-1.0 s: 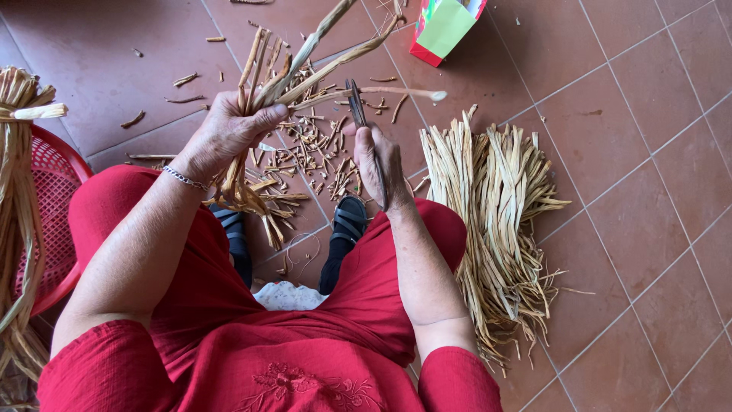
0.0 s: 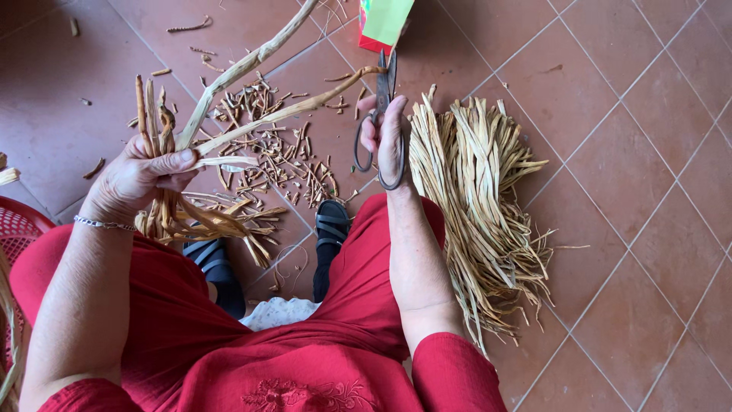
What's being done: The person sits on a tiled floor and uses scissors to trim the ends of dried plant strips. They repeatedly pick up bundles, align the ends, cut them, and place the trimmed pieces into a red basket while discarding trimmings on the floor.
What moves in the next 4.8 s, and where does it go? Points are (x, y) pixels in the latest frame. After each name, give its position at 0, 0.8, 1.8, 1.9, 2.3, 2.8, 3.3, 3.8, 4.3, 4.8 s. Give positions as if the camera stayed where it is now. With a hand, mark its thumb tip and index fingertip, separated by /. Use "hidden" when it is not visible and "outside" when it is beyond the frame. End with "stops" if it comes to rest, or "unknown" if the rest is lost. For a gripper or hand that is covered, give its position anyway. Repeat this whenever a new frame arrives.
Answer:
dark metal scissors: (383, 109) (357, 121) (374, 91) (375, 90) (368, 92) (338, 87) (475, 140) (446, 202) (424, 197) (437, 189)
thin bundle of dried plant strips: (169, 162) (164, 167) outside outside (109, 388) outside (119, 365) hidden hidden hidden
thick bundle of dried plant strips: hidden hidden hidden hidden hidden hidden hidden (429, 202) (427, 191) (431, 184)
right hand: (405, 99)/(364, 108) (363, 119)/(338, 123) (392, 74)/(361, 91) (390, 68)/(363, 87) (376, 60)/(358, 84) (341, 55)/(329, 83) (458, 124)/(459, 131) (434, 200)/(439, 201) (409, 198)/(430, 182) (418, 193)/(444, 180)

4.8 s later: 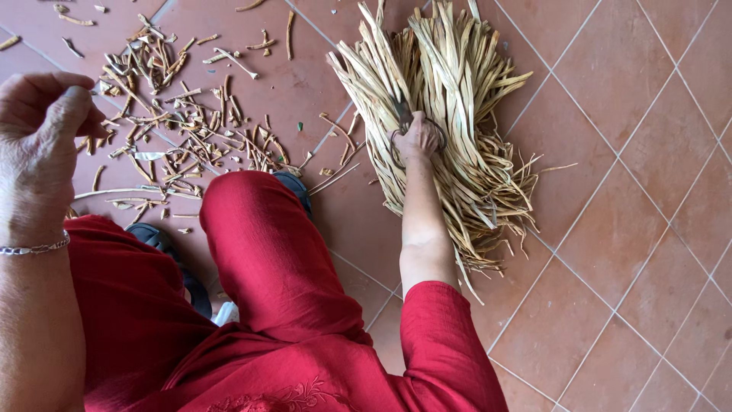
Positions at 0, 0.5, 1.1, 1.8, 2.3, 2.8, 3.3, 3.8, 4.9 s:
dark metal scissors: (408, 120) (422, 119) (295, 40) (170, 120) (140, 118) (163, 102) (148, 115) outside (178, 113)
thick bundle of dried plant strips: (400, 114) (406, 113) (229, 23) (38, 88) (63, 111) (95, 119) (81, 125) (115, 177) (66, 154)
left hand: (80, 90)/(85, 89) (81, 98)/(85, 95) (145, 98)/outside outside outside (45, 66)/(39, 40) (64, 93)/(71, 75) (165, 174)/(155, 119) (62, 108)/(58, 93)
right hand: (387, 128)/(414, 108) (399, 121)/(416, 107) (275, 74)/(268, 31) (147, 133)/(145, 108) (123, 144)/(125, 112) (130, 113)/(136, 98) (121, 131)/(124, 104) outside (147, 123)/(162, 94)

